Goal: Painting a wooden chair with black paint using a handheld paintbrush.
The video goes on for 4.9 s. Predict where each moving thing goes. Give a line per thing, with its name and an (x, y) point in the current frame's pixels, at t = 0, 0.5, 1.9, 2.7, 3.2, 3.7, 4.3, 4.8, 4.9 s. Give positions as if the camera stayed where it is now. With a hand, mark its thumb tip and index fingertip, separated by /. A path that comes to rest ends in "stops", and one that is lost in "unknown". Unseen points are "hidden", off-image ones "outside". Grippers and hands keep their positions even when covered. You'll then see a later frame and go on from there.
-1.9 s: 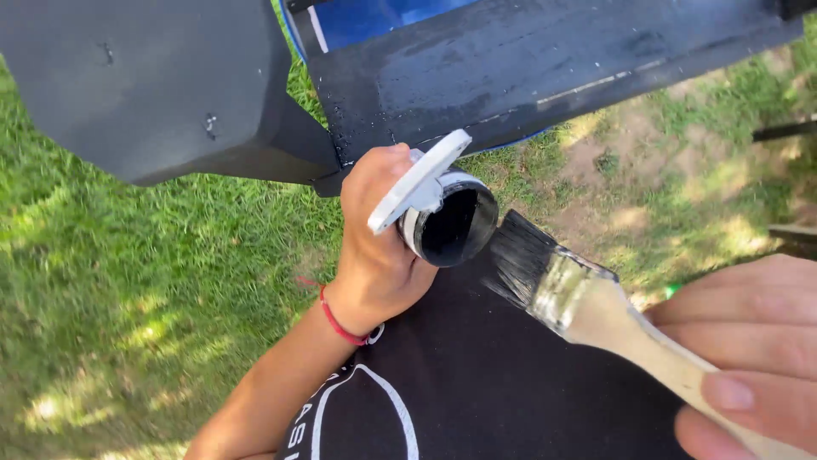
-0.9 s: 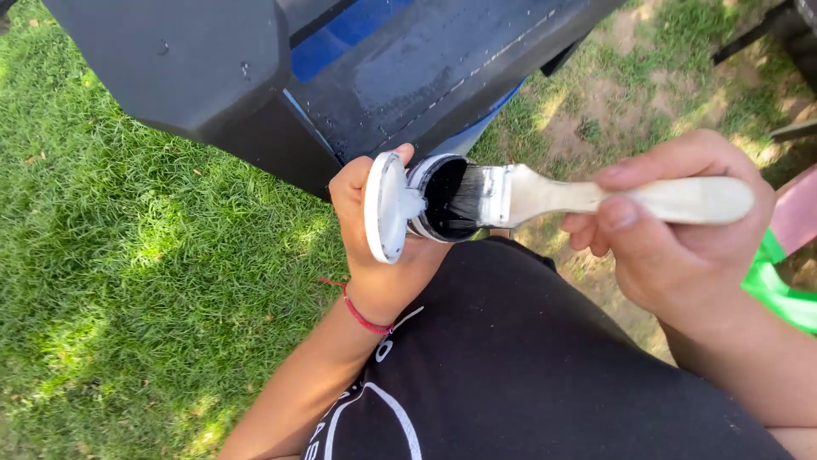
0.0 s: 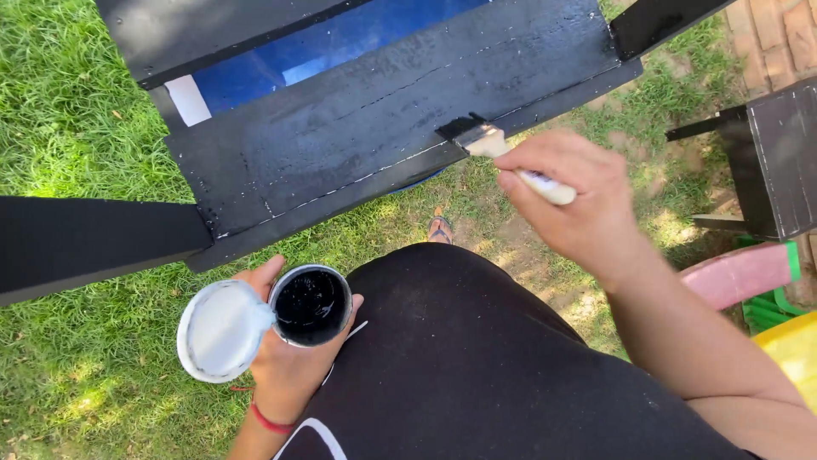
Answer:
wooden-handled paintbrush: (504, 153) (441, 182) (673, 96) (532, 133) (549, 70) (341, 146) (241, 169) (214, 170) (227, 171)
black paint jar with white flip lid: (306, 307) (314, 307) (327, 294) (332, 307) (301, 340) (295, 355) (264, 394) (254, 407) (252, 410)
left hand: (356, 302)/(278, 262) (358, 313)/(293, 258) (371, 305)/(315, 251) (375, 317)/(322, 264) (343, 339)/(276, 299) (327, 353)/(266, 321) (299, 383)/(228, 365) (288, 391)/(215, 380) (287, 392)/(213, 383)
right hand: (500, 177)/(498, 170) (437, 203)/(432, 188) (679, 113)/(662, 102) (533, 140)/(518, 137) (558, 57)/(537, 61) (350, 142)/(327, 147) (239, 165)/(241, 179) (207, 158)/(220, 171) (218, 160)/(228, 178)

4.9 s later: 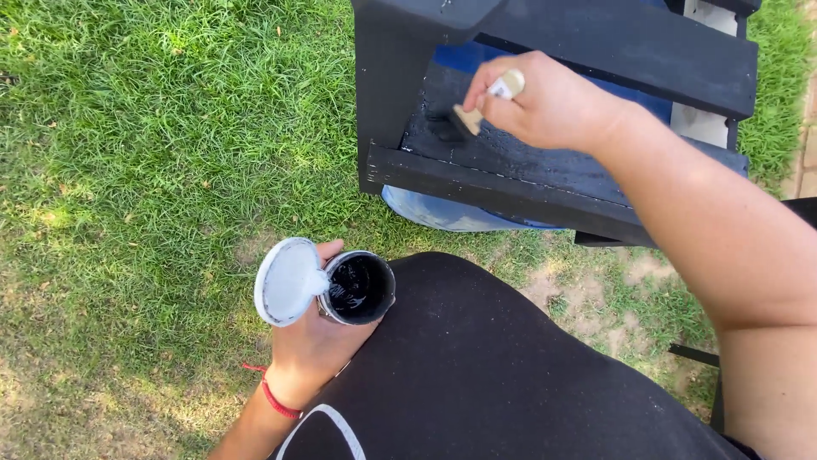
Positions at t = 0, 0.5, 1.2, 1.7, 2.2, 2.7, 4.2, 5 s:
wooden-handled paintbrush: (481, 110) (464, 116) (471, 96) (449, 122) (473, 133) (461, 90) (552, 121) (692, 334)
black paint jar with white flip lid: (351, 287) (351, 292) (349, 292) (346, 292) (343, 292) (362, 290) (414, 251) (527, 231)
left hand: (384, 294)/(341, 246) (384, 299)/(336, 251) (382, 300)/(335, 255) (378, 303)/(331, 255) (375, 302)/(330, 254) (393, 305)/(352, 251) (434, 283)/(423, 218) (529, 232)/(532, 195)
right hand: (488, 98)/(473, 115) (463, 119)/(449, 130) (481, 87)/(468, 108) (451, 119)/(440, 127) (472, 129)/(470, 154) (472, 84)/(454, 96) (545, 128)/(540, 133) (748, 411)/(745, 354)

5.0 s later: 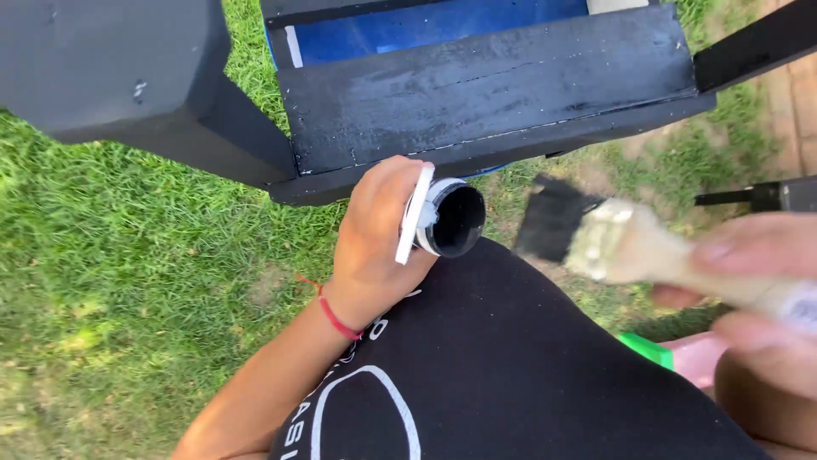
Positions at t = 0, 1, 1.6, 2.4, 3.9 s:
wooden-handled paintbrush: (657, 253) (574, 299) (548, 270) (742, 124) (693, 8)
black paint jar with white flip lid: (444, 217) (467, 226) (473, 218) (457, 188) (431, 225)
left hand: (446, 218)/(434, 177) (470, 230)/(443, 190) (462, 233)/(447, 179) (464, 209)/(430, 154) (442, 248)/(403, 195)
right hand: (735, 318)/(717, 258) (570, 331)/(571, 301) (530, 279)/(532, 253) (798, 118)/(795, 110) outside

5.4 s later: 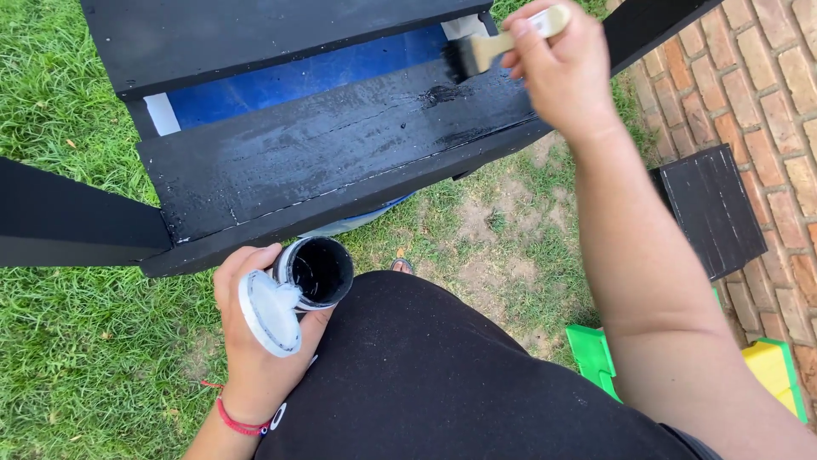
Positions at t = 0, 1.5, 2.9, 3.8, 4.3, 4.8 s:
wooden-handled paintbrush: (504, 43) (551, 129) (549, 184) (523, 167) (535, 190) (515, 177)
black paint jar with white flip lid: (313, 273) (325, 266) (375, 255) (381, 236) stops
left hand: (330, 294)/(278, 250) (344, 292)/(291, 241) (399, 279)/(373, 218) (403, 263)/(382, 201) (398, 262)/(377, 197) (405, 260)/(381, 198)
right hand: (518, 20)/(506, 29) (575, 151)/(576, 139) (546, 214)/(552, 193) (523, 196)/(525, 176) (534, 212)/(536, 191) (513, 200)/(514, 179)

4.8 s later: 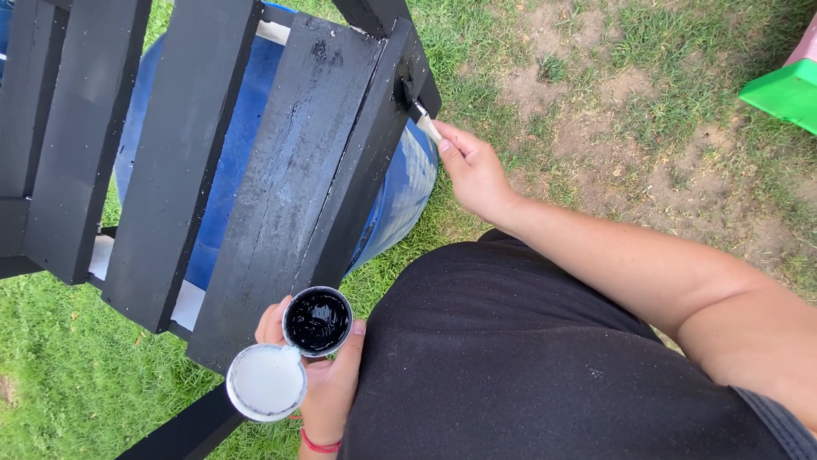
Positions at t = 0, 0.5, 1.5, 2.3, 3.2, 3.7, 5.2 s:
wooden-handled paintbrush: (425, 121) (412, 174) (454, 119) (415, 128) (452, 112) (416, 191) (390, 212)
black paint jar with white flip lid: (315, 325) (321, 323) (321, 332) (322, 336) (324, 340) (326, 335) (330, 407)
left hand: (359, 321)/(292, 300) (363, 322)/(295, 300) (364, 329)/(295, 310) (364, 332)/(296, 314) (365, 335)/(300, 318) (368, 333)/(304, 314) (366, 406)/(303, 386)
right hand: (442, 145)/(430, 119) (425, 198)/(404, 171) (471, 138)/(456, 118) (432, 153)/(416, 125) (467, 134)/(452, 108) (433, 203)/(409, 191) (408, 223)/(388, 211)

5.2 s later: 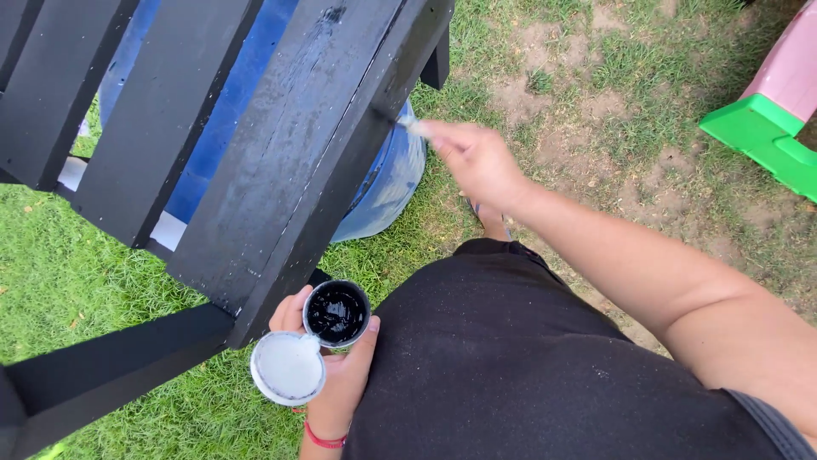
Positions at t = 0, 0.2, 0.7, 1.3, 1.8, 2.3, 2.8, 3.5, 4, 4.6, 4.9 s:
wooden-handled paintbrush: (414, 126) (507, 10) outside outside (482, 37) (472, 25) outside (448, 78) (483, 19) (451, 58) (454, 67)
black paint jar with white flip lid: (334, 317) (334, 338) (383, 256) (439, 204) (438, 209) (441, 208) (439, 214) (428, 216) (426, 219) (431, 227) (437, 226)
left hand: (372, 320)/(308, 291) (369, 345)/(309, 310) (422, 263)/(358, 230) (473, 207)/(408, 179) (471, 210)/(406, 185) (473, 209)/(410, 184) (471, 217)/(407, 190) (462, 216)/(399, 191) (460, 220)/(396, 195) (466, 229)/(403, 204) (471, 228)/(408, 201)
right hand: (430, 139)/(412, 125) (515, 34)/(511, 7) (517, 16)/outside outside (508, 46)/(491, 38) (499, 38)/(482, 30) outside (473, 93)/(457, 74) (508, 37)/(492, 22) (475, 67)/(459, 66) (472, 69)/(466, 69)

